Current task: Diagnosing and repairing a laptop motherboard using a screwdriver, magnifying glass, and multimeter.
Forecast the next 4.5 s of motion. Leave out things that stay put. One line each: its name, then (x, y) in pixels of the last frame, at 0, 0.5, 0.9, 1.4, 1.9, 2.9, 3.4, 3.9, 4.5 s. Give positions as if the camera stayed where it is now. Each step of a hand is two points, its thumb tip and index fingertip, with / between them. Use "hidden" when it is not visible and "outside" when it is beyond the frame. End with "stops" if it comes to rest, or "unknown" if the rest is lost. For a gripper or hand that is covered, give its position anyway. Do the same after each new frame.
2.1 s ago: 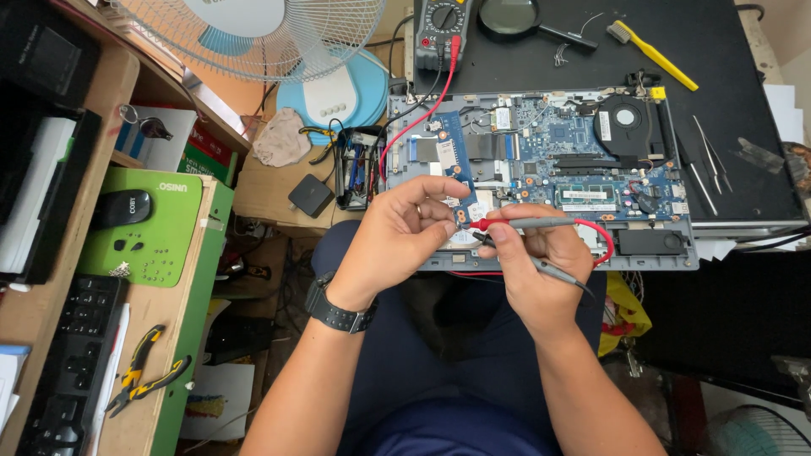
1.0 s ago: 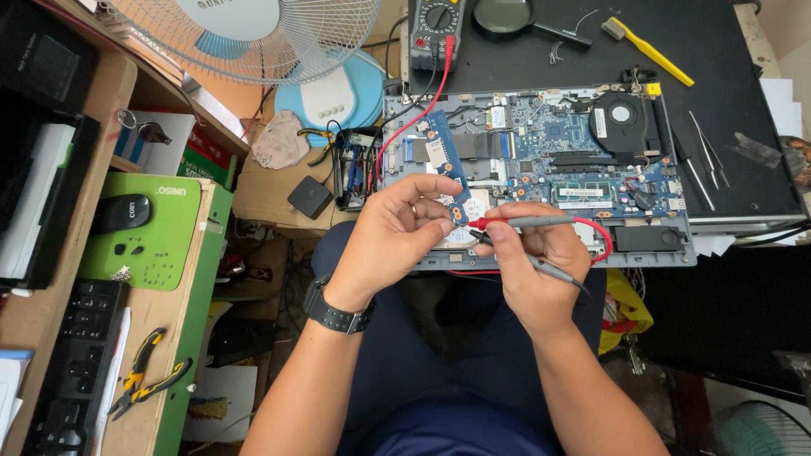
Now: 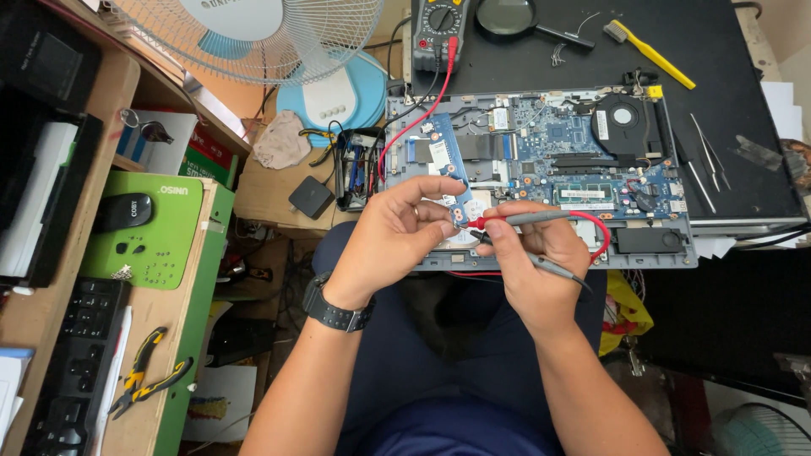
red and black multimeter probes: (518, 236) (516, 236) (514, 236) (513, 236) (512, 237) (512, 237) (512, 238) (511, 237) (534, 233)
right hand: (493, 223)/(502, 212) (489, 223)/(500, 212) (488, 224)/(497, 213) (486, 224)/(495, 214) (486, 224)/(495, 214) (484, 223)/(493, 213) (484, 224)/(493, 213) (484, 224)/(493, 214) (510, 216)/(513, 207)

